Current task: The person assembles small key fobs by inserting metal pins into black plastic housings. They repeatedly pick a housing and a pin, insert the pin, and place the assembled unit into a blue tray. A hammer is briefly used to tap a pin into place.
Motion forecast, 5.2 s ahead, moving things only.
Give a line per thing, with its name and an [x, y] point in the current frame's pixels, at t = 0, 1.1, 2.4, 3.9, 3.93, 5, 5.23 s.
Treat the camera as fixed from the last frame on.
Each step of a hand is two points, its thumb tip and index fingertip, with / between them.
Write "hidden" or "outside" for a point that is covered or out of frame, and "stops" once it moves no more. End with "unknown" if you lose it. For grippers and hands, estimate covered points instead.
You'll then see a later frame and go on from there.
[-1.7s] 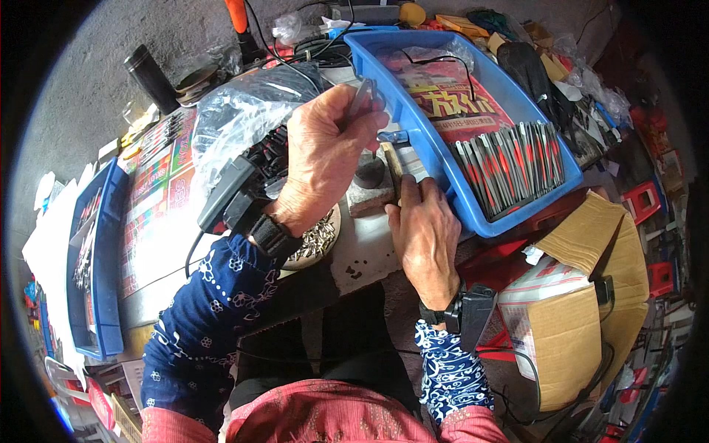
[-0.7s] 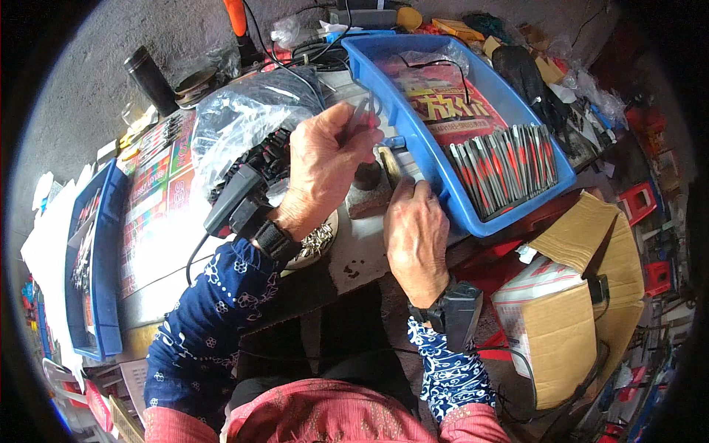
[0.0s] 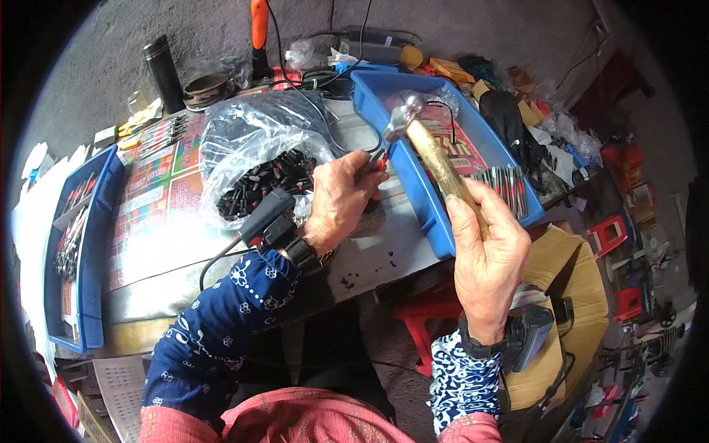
wooden-handled hammer: [435, 163] [448, 147] [396, 194] [384, 220] stops
red and black metal strip: [379, 165] [384, 161] [338, 141] [272, 310] [271, 312] [241, 348] [242, 349]
dark flat metal strip: [369, 162] [371, 160] [321, 142] [234, 312] [234, 313] [246, 345] [247, 346]
left hand: [381, 176]/[376, 176] [380, 174]/[376, 175] [351, 152]/[351, 153] [231, 318]/[243, 310] [230, 320]/[240, 312] [231, 341]/[241, 332] [233, 342]/[242, 331]
right hand: [453, 199]/[460, 179] [473, 185]/[475, 161] [404, 219]/[412, 200] [266, 327]/[259, 290] [266, 327]/[260, 295] [245, 352]/[236, 309] [243, 353]/[234, 304]

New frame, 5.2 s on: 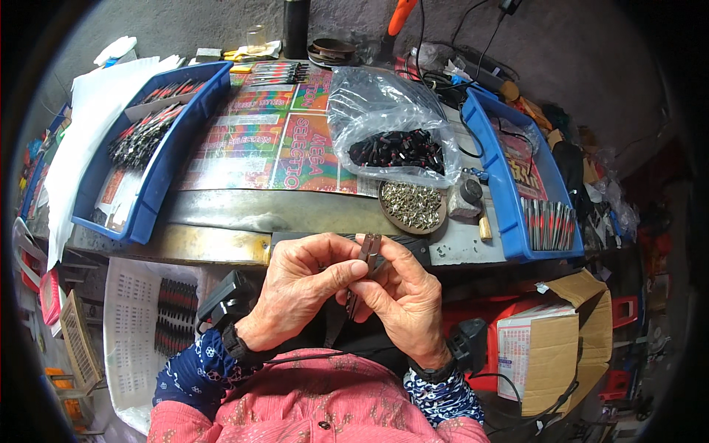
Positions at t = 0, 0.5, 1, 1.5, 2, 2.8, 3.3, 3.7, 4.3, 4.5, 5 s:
red and black metal strip: [358, 276] [357, 276] [356, 275] [357, 275] [361, 257] [347, 289] [342, 261] [335, 252] [318, 244] [316, 243] [317, 257]
dark flat metal strip: [364, 274] [364, 274] [362, 272] [361, 274] [366, 257] [349, 294] [345, 264] [347, 249] [329, 242] [328, 242] [329, 255]
left hand: [360, 264]/[366, 258] [358, 264]/[366, 258] [358, 263]/[365, 257] [359, 263]/[365, 259] [363, 245]/[365, 245] [357, 282]/[361, 276] [363, 265]/[359, 249] [350, 255]/[349, 237] [329, 250]/[330, 232] [329, 250]/[328, 232] [327, 262]/[330, 244]
right hand: [352, 282]/[364, 232] [352, 283]/[365, 231] [350, 283]/[362, 231] [351, 280]/[359, 229] [354, 266]/[362, 212] [369, 275]/[365, 259] [367, 253]/[368, 237] [384, 217]/[382, 212] [411, 147]/[417, 144] [411, 146]/[418, 144] [417, 191]/[415, 183]

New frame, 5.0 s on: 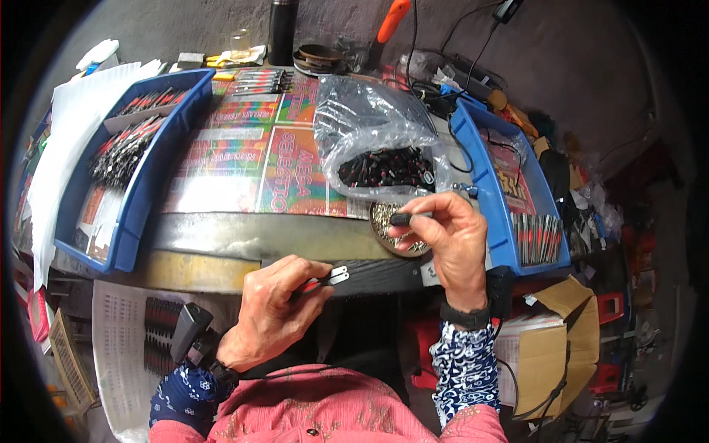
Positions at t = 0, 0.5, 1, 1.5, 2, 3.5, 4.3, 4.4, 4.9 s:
red and black metal strip: [312, 286] [316, 319] [320, 327] [325, 334] [324, 345] [313, 364] [315, 352] [317, 351] [304, 326]
dark flat metal strip: [325, 284] [330, 317] [331, 329] [336, 337] [334, 347] hidden hidden hidden [306, 329]
black plastic housing: [403, 218] [378, 294] [368, 311] [361, 323] [353, 335] [332, 359] [336, 346] [337, 345] [328, 318]
left hand: [323, 290]/[326, 273] [334, 325]/[332, 308] [334, 337]/[337, 319] [340, 346]/[345, 327] [336, 353]/[339, 335] [322, 368]/[322, 353] [326, 356]/[328, 339] [326, 354]/[328, 337] [315, 325]/[319, 311]
right hand: [414, 216]/[412, 208] [386, 298]/[388, 283] [380, 312]/[380, 300] [373, 323]/[371, 312] [349, 348]/[349, 323] [335, 362]/[330, 351] [339, 352]/[336, 335] [340, 351]/[338, 332] [402, 261]/[406, 243]

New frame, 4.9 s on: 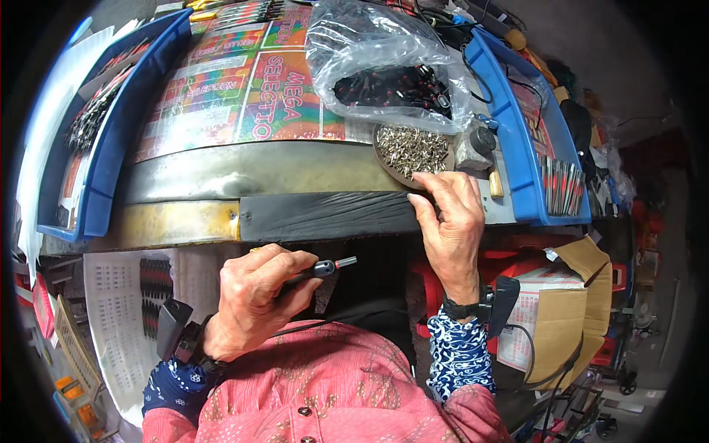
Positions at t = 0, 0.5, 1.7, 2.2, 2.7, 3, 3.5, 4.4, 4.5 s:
black plastic housing: [325, 268] [326, 257] [333, 286] [328, 284] [336, 282] [338, 278] [338, 278] [328, 248] [329, 247]
small metal pin: hidden [406, 183] [338, 283] [329, 280] [336, 277] hidden hidden hidden hidden
left hand: [310, 277]/[313, 259] [314, 272]/[312, 250] [323, 302]/[321, 282] [323, 299]/[320, 279] [319, 295]/[324, 274] [321, 292]/[325, 270] [324, 287]/[332, 265] [309, 263]/[313, 243] [314, 262]/[318, 241]
right hand: [415, 198]/[420, 175] [412, 190]/[412, 177] [344, 283]/[348, 274] [341, 282]/[339, 272] [339, 277]/[336, 267] [333, 277]/[330, 270] [337, 271]/[338, 269] [409, 190]/[415, 171] [408, 189]/[413, 173]

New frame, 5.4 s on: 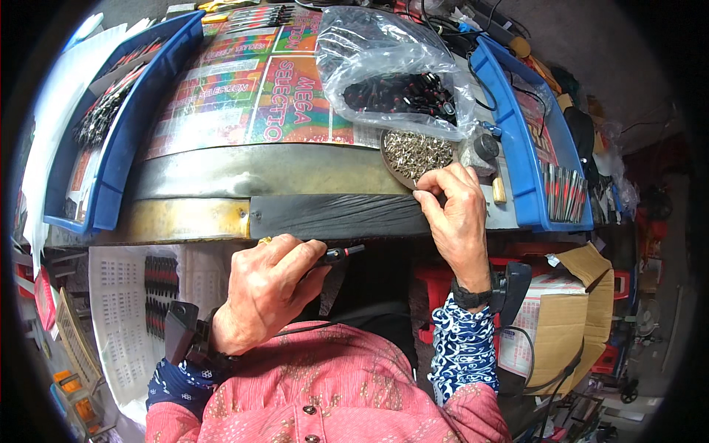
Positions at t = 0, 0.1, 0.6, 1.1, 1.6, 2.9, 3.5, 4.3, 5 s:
red and black metal strip: [319, 260] [319, 263] [318, 277] hidden hidden [324, 268] hidden hidden hidden
black plastic housing: [335, 255] [335, 258] [345, 271] [344, 270] [349, 254] [352, 260] [348, 261] [361, 236] [368, 221]
small metal pin: [417, 189] [418, 189] [355, 271] [352, 267] [357, 252] [359, 256] hidden hidden hidden
left hand: [317, 268]/[320, 249] [320, 273]/[321, 252] [333, 288]/[329, 268] [335, 289]/[331, 268] [337, 276]/[336, 254] [336, 278]/[338, 255] [338, 280]/[340, 259] [345, 252]/[356, 231] [351, 239]/[361, 215]
right hand: [424, 191]/[426, 187] [425, 190]/[428, 187] [355, 274]/[365, 266] [357, 272]/[364, 266] [359, 264]/[366, 256] [365, 258]/[355, 247] [359, 257]/[353, 255] [367, 225]/[367, 228] [381, 212]/[375, 215]

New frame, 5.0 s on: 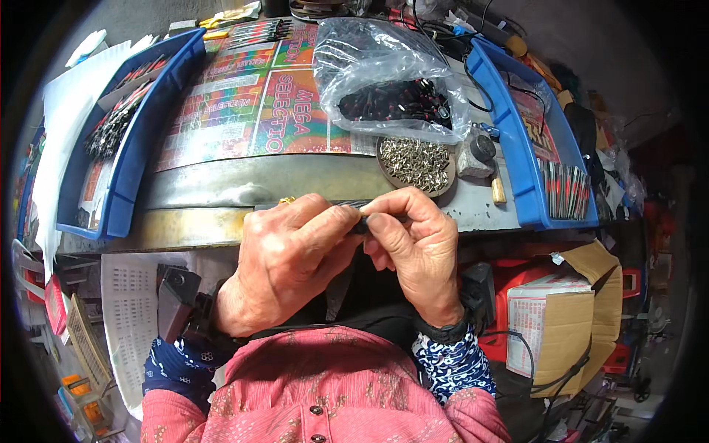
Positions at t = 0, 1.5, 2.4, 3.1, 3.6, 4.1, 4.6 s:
red and black metal strip: hidden [344, 219] [250, 53] [264, 50] [249, 48] stops
dark flat metal strip: hidden [345, 221] [250, 54] [264, 51] [248, 49] stops
black plastic housing: [362, 224] [368, 213] [263, 48] [280, 47] [269, 45] stops
left hand: [347, 241]/[354, 218] [349, 226]/[349, 205] [251, 56]/[253, 48] [258, 48]/[262, 45] [192, 48]/[192, 51] [147, 82]/[145, 87] [141, 87]/[136, 87]
right hand: [373, 215]/[369, 218] [375, 209]/[374, 189] [395, 198]/[393, 191] [398, 203]/[399, 194] [410, 198]/[409, 193] [444, 186]/[443, 183] [546, 138]/[543, 141]

